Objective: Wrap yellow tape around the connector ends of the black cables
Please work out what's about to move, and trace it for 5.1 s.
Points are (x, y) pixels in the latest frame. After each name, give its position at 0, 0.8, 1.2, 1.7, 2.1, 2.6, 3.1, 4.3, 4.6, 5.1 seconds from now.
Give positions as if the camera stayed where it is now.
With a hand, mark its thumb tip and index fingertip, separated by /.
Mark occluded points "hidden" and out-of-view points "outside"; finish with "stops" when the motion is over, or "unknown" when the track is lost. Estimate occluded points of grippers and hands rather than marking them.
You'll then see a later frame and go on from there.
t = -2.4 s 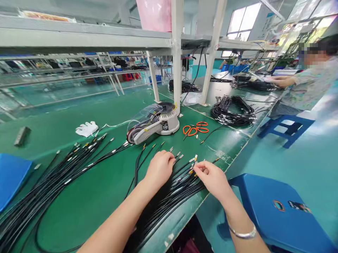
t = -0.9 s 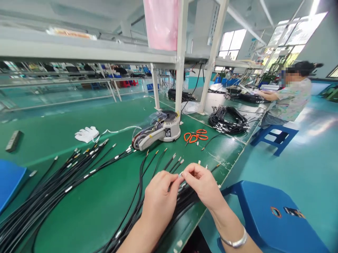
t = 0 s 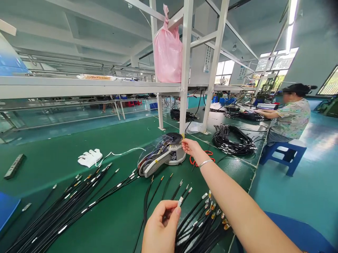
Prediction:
black cable with metal connector: (180, 203) (184, 204) (188, 205) (189, 205) (189, 204) (188, 203) (188, 204) (187, 204) (189, 205) (190, 205)
piece of yellow tape: (183, 138) (189, 211) (189, 210) (188, 209) (189, 209) (188, 207) (188, 206) (186, 206) (188, 208) (189, 207)
left hand: (183, 206)/(180, 207) (180, 214)/(180, 204) (184, 219)/(191, 219) (183, 219)/(192, 214) (184, 217)/(191, 209) (183, 214)/(185, 204) (184, 214)/(187, 209) (187, 210)/(186, 214) (188, 212)/(188, 219) (191, 212)/(190, 222)
right hand: (183, 139)/(182, 141) (193, 213)/(187, 209) (193, 215)/(188, 211) (193, 212)/(188, 210) (193, 212)/(188, 211) (192, 210)/(186, 210) (192, 213)/(191, 202) (190, 208)/(189, 214) stops

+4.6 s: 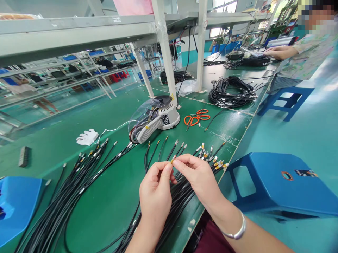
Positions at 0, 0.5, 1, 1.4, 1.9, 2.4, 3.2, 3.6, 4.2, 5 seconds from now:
black cable with metal connector: (173, 160) (174, 159) (170, 163) (177, 183) (182, 167) (185, 170) (189, 168) (178, 161) (179, 162) (176, 161)
piece of yellow tape: (172, 162) (173, 161) (170, 166) (176, 186) (183, 165) (187, 168) (189, 169) (177, 164) stops
left hand: (172, 165)/(174, 170) (174, 165)/(175, 172) (172, 168)/(173, 179) (177, 189)/(176, 205) (179, 170)/(182, 172) (185, 174)/(187, 162) (187, 172)/(190, 169) (179, 169)/(179, 171) (176, 171)/(179, 167) (173, 171)/(176, 168)
right hand: (174, 161)/(174, 165) (175, 162)/(175, 165) (173, 168)/(174, 169) (176, 189)/(174, 182) (194, 151)/(184, 151) (193, 167)/(192, 165) (194, 164)/(191, 164) (186, 162)/(186, 162) (181, 167)/(183, 171) (183, 166)/(181, 167)

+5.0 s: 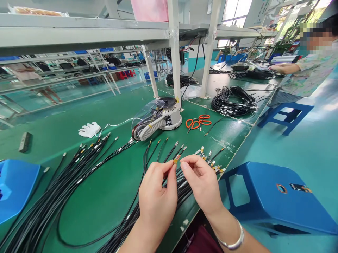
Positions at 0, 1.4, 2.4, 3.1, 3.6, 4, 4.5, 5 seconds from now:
black cable with metal connector: (177, 159) (177, 159) (179, 166) (181, 169) (183, 165) (185, 166) (182, 168) (188, 173)
piece of yellow tape: (176, 161) (176, 162) (180, 165) (182, 169) (182, 167) (184, 168) (184, 171) (189, 174)
left hand: (173, 169)/(177, 166) (174, 168)/(177, 167) (177, 172)/(182, 170) (179, 172)/(184, 174) (178, 172)/(182, 175) (181, 174)/(186, 173) (184, 170)/(182, 172) (188, 170)/(188, 179)
right hand: (183, 164)/(181, 166) (193, 159)/(190, 157) (181, 166)/(182, 165) (190, 170)/(182, 167) (198, 163)/(196, 161) (184, 168)/(189, 173) (189, 169)/(187, 178) (191, 166)/(196, 171)

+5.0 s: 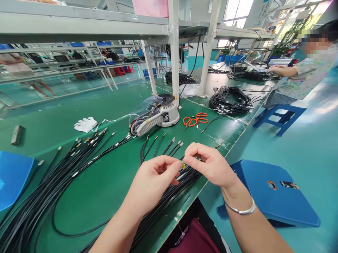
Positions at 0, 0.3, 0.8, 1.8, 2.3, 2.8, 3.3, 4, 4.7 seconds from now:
black cable with metal connector: (183, 165) (183, 164) (179, 161) (178, 164) (177, 164) (176, 163) (178, 163) (179, 158) (180, 157)
piece of yellow tape: (183, 166) (184, 164) (178, 164) (178, 164) (179, 163) (179, 162) (179, 161) (180, 156) (181, 156)
left hand: (183, 162)/(183, 171) (183, 165)/(182, 172) (179, 168)/(179, 172) (178, 170)/(180, 175) (175, 173)/(182, 174) (177, 171)/(181, 173) (178, 166)/(179, 168) (182, 156)/(183, 168) (183, 157)/(183, 163)
right hand: (186, 159)/(190, 164) (185, 158)/(188, 164) (188, 152)/(182, 157) (179, 166)/(182, 166) (179, 165)/(185, 167) (178, 161)/(184, 165) (180, 156)/(183, 161) (180, 152)/(183, 158) (184, 150)/(180, 151)

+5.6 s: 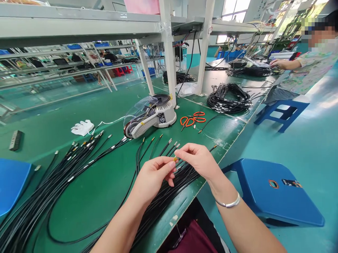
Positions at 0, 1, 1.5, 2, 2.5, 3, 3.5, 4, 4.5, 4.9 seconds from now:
black cable with metal connector: hidden (171, 150) (169, 138) (150, 141) (150, 142) (150, 144) (154, 144) (154, 143) (155, 143) (146, 136)
piece of yellow tape: hidden hidden hidden hidden (167, 97) (167, 97) (167, 97) (167, 98) (166, 96) (166, 129)
left hand: (180, 163)/(178, 166) (174, 158)/(177, 156) (168, 143)/(169, 141) (152, 148)/(155, 143) (151, 148)/(154, 144) (152, 148)/(156, 145) (154, 150)/(158, 146) (156, 150)/(158, 147) (156, 150)/(159, 147) (148, 147)/(149, 139)
right hand: (175, 152)/(178, 157) (189, 161)/(189, 166) (193, 128)/(190, 130) (168, 99)/(167, 103) unknown

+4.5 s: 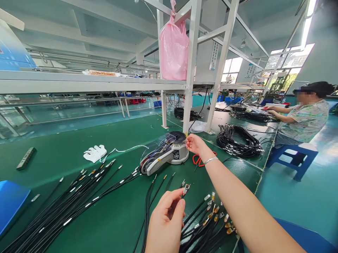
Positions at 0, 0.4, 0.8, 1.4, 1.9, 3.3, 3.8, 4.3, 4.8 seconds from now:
black cable with metal connector: (185, 190) (178, 182) (189, 192) (206, 209) (206, 207) (206, 205) (206, 204) (205, 206) (206, 208)
piece of yellow tape: (187, 136) (198, 176) (216, 208) (215, 215) (214, 216) (209, 210) (209, 209) (208, 211) (210, 215)
left hand: (187, 200)/(186, 194) (180, 195)/(178, 184) (194, 203)/(186, 196) (203, 217)/(199, 209) (198, 219)/(204, 219) (199, 218)/(206, 218) (198, 217)/(205, 211) (206, 214)/(204, 211) (206, 216)/(205, 221)
right hand: (187, 136)/(185, 138) (200, 170)/(197, 174) (212, 208)/(210, 207) (213, 214)/(209, 215) (212, 216)/(209, 217) (207, 210)/(204, 212) (207, 210)/(204, 213) (207, 209)/(204, 213) (212, 213)/(204, 211)

